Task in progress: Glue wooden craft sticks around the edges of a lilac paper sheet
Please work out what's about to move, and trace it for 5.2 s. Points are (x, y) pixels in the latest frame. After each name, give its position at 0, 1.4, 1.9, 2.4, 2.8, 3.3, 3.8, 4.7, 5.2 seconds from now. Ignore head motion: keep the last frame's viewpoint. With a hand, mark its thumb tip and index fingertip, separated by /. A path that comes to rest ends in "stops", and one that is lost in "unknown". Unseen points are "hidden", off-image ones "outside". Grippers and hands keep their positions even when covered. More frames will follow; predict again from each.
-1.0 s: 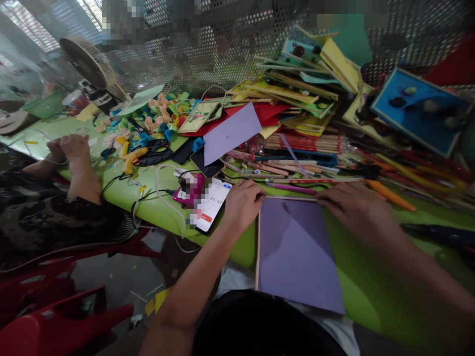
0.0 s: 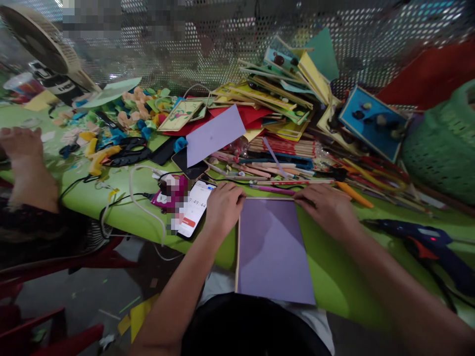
thin wooden craft stick: (270, 199) (269, 197) (268, 198) (268, 198) (268, 197) (279, 190) (302, 188) (292, 169) (294, 160)
orange-handled cutters: (350, 191) (350, 191) (350, 191) (350, 191) (350, 191) hidden hidden (344, 185) (391, 161)
left hand: (240, 196)/(243, 199) (237, 194)/(242, 195) (235, 199)/(240, 199) (236, 199)/(240, 200) (236, 200)/(241, 198) (243, 200)/(247, 194) (303, 197)/(299, 197) (283, 172)/(286, 176) (283, 164)/(287, 170)
right hand: (297, 198)/(292, 201) (296, 199)/(294, 200) (296, 199)/(295, 201) (296, 199)/(294, 200) (296, 198)/(294, 201) (312, 195)/(311, 199) (315, 195)/(314, 200) (350, 187)/(345, 185) (384, 164)/(380, 169)

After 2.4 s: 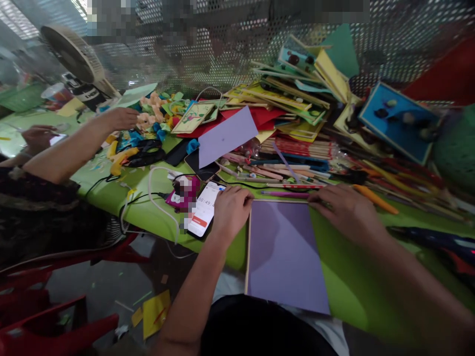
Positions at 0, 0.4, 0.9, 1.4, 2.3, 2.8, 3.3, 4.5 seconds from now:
thin wooden craft stick: (281, 200) (280, 199) (293, 192) (317, 191) (307, 170) (310, 161) (317, 160) (320, 174)
orange-handled cutters: (371, 196) (371, 196) hidden hidden (364, 188) (422, 163) (352, 178) (328, 191)
left hand: (248, 200)/(252, 201) (248, 201)/(253, 199) (254, 201)/(258, 195) (319, 200)/(315, 200) (298, 174)/(301, 178) (299, 166)/(302, 171) (312, 164)/(307, 169) (311, 179)/(310, 181)
right hand: (311, 202)/(309, 203) (311, 201)/(309, 204) (328, 198)/(327, 202) (332, 198)/(331, 203) (372, 191)/(366, 188) (414, 167)/(409, 171) (325, 191)/(318, 168) (313, 198)/(308, 184)

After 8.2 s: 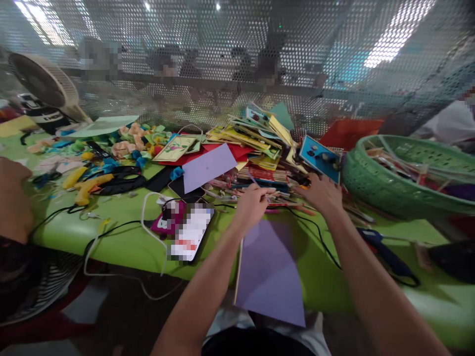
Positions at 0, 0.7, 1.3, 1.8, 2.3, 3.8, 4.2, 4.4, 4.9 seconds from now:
thin wooden craft stick: (267, 194) (276, 214) (264, 223) (263, 223) (268, 224) (270, 215) stops
orange-handled cutters: (306, 179) (309, 190) stops
blue hot glue gun: (373, 240) (373, 240) (373, 240) (373, 240) (373, 240) (373, 240) (371, 240) (398, 234) (329, 220)
left hand: (263, 198)/(275, 193) (273, 214)/(282, 208) (246, 212)/(248, 213) (245, 217)/(249, 217) (244, 217)/(247, 217) (249, 208)/(247, 210) (244, 250)/(253, 241) (244, 256)/(253, 244) (255, 261)/(258, 246)
right hand: (292, 186)/(305, 179) (286, 219)/(285, 222) (282, 223)/(280, 225) (279, 223)/(275, 223) (296, 218)/(294, 221) (371, 240)/(376, 240) (374, 245)/(379, 247) (399, 247)/(393, 245) (335, 244)/(341, 246)

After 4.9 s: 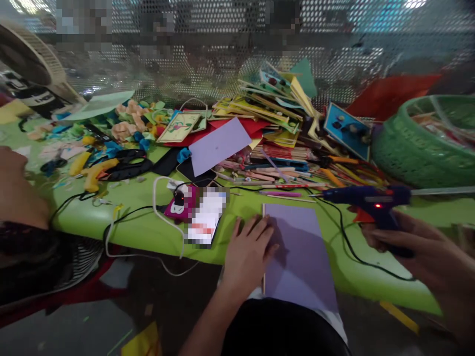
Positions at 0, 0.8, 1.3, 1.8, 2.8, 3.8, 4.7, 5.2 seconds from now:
blue hot glue gun: (373, 203) (301, 204) (296, 202) (294, 203) (294, 202) (302, 204) stops
right hand: (370, 228)/(374, 229) (301, 214)/(311, 228) (296, 215)/(312, 229) (294, 215)/(310, 227) (294, 215)/(311, 226) (303, 217)/(325, 232) (305, 218)/(329, 232) (303, 217)/(323, 230)

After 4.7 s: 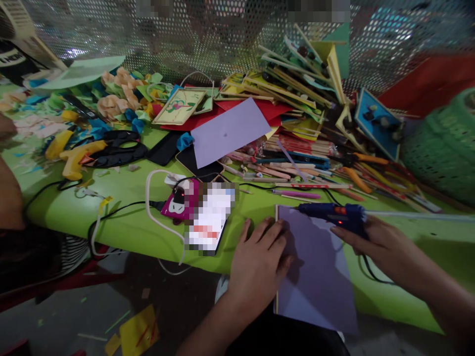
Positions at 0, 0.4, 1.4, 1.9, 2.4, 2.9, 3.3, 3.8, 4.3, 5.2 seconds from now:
blue hot glue gun: (340, 216) (336, 214) (348, 217) (348, 217) (340, 215) (341, 216) (352, 216) (355, 218) stops
right hand: (331, 228)/(356, 245) (330, 227)/(348, 241) (340, 230)/(349, 240) (338, 228)/(361, 246) (333, 227)/(357, 245) (333, 227)/(355, 245) (341, 228)/(365, 245) (346, 229)/(370, 249) (350, 231)/(375, 251) (347, 230)/(374, 250)

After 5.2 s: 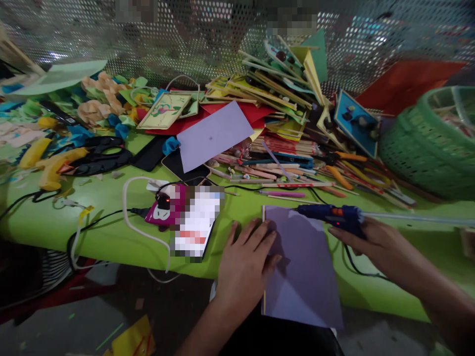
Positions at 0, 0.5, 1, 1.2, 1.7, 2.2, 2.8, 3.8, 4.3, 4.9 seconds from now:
blue hot glue gun: (337, 217) (339, 216) (339, 217) (349, 219) (346, 219) (351, 220) (362, 222) (352, 221) (372, 224) (365, 223)
right hand: (329, 227)/(355, 245) (332, 227)/(357, 246) (331, 228)/(356, 245) (342, 230)/(368, 251) (337, 229)/(363, 250) (343, 231)/(372, 253) (352, 232)/(376, 252) (344, 231)/(373, 254) (359, 238)/(368, 249) (356, 234)/(386, 258)

